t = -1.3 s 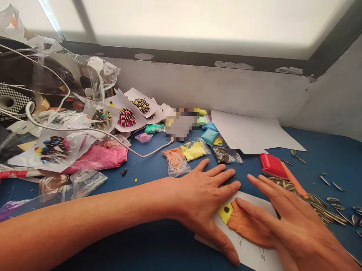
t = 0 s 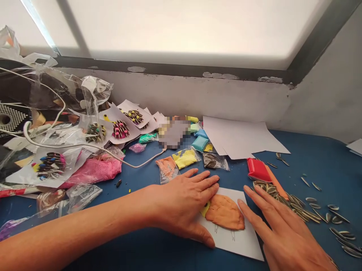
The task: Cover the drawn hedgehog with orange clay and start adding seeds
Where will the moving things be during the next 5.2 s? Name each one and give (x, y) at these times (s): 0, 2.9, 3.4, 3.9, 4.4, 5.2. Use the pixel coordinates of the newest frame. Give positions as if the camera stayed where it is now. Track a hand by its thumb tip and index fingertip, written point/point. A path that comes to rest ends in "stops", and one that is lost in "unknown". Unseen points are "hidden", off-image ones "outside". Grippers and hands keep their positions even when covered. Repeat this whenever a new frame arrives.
paper with clay hedgehog: (225, 218) (215, 214) stops
small bag of black clay: (215, 161) (215, 161) (215, 161) (220, 159) (235, 166) (236, 179)
left hand: (215, 245)/(221, 187) (191, 178)/(203, 176) (196, 184)/(207, 185) (209, 163)/(209, 168) (233, 154)/(232, 164) (232, 172)/(235, 181)

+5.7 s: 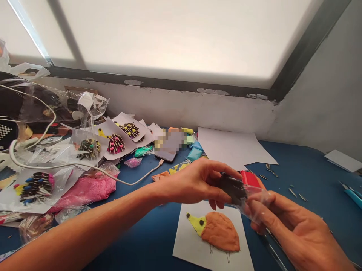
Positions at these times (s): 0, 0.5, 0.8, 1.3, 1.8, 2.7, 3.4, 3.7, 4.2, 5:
small bag of black clay: (242, 194) (240, 192) (237, 195) (234, 198) (239, 204) (231, 196) (221, 189) (226, 195) (207, 179) (200, 178)
left hand: (235, 202)/(247, 183) (237, 185)/(248, 189) (229, 192)/(241, 191) (236, 209)/(246, 203) (260, 212)/(243, 204) (235, 201)/(235, 193) (244, 183)/(233, 184) (252, 188)/(238, 191) (212, 175)/(213, 171) (257, 209)/(243, 206)
right hand: (250, 198)/(250, 210) (248, 204)/(245, 193) (245, 207)/(239, 193) (244, 209)/(239, 197) (244, 213)/(244, 209) (245, 205)/(245, 206) (245, 199)/(243, 199) (242, 203)/(241, 197) (239, 207)/(240, 206) (245, 217)/(243, 196)

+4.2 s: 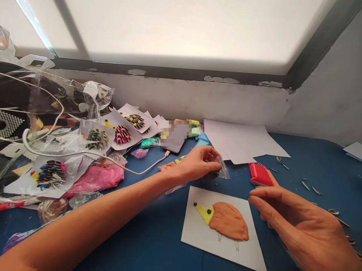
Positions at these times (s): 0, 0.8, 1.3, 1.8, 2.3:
small bag of black clay: (216, 170) (210, 169) (205, 168) (205, 168) hidden
small black clay piece: hidden (259, 190) (260, 190) (261, 189) (247, 213)
left hand: (221, 167)/(222, 163) (275, 200)/(257, 197) (280, 191)/(291, 239) (285, 195)/(282, 230) (211, 189)/(210, 191)
right hand: (251, 198)/(252, 197) (258, 208)/(255, 187) (263, 207)/(259, 184) (268, 209)/(262, 199) (251, 221)/(246, 212)

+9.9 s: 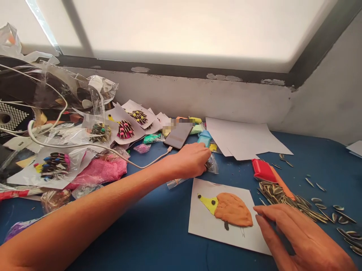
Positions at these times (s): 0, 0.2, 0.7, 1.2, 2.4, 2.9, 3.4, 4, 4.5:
small bag of black clay: (211, 164) (220, 162) (241, 179) (247, 181) (248, 185) (231, 171) (218, 165) (204, 160) (204, 160)
left hand: (201, 166)/(203, 164) (212, 167)/(215, 162) (236, 184)/(243, 183) (248, 180)/(251, 182) (250, 194)/(243, 184) (234, 172)/(235, 166) (236, 167)/(241, 165) (292, 206)/(267, 207) (265, 176)/(252, 181)

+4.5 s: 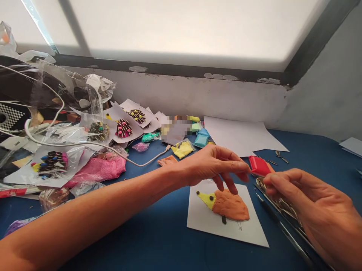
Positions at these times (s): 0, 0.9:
left hand: (260, 169)/(248, 176) (286, 186)/(279, 208)
right hand: (269, 177)/(267, 185) (266, 195)/(260, 185)

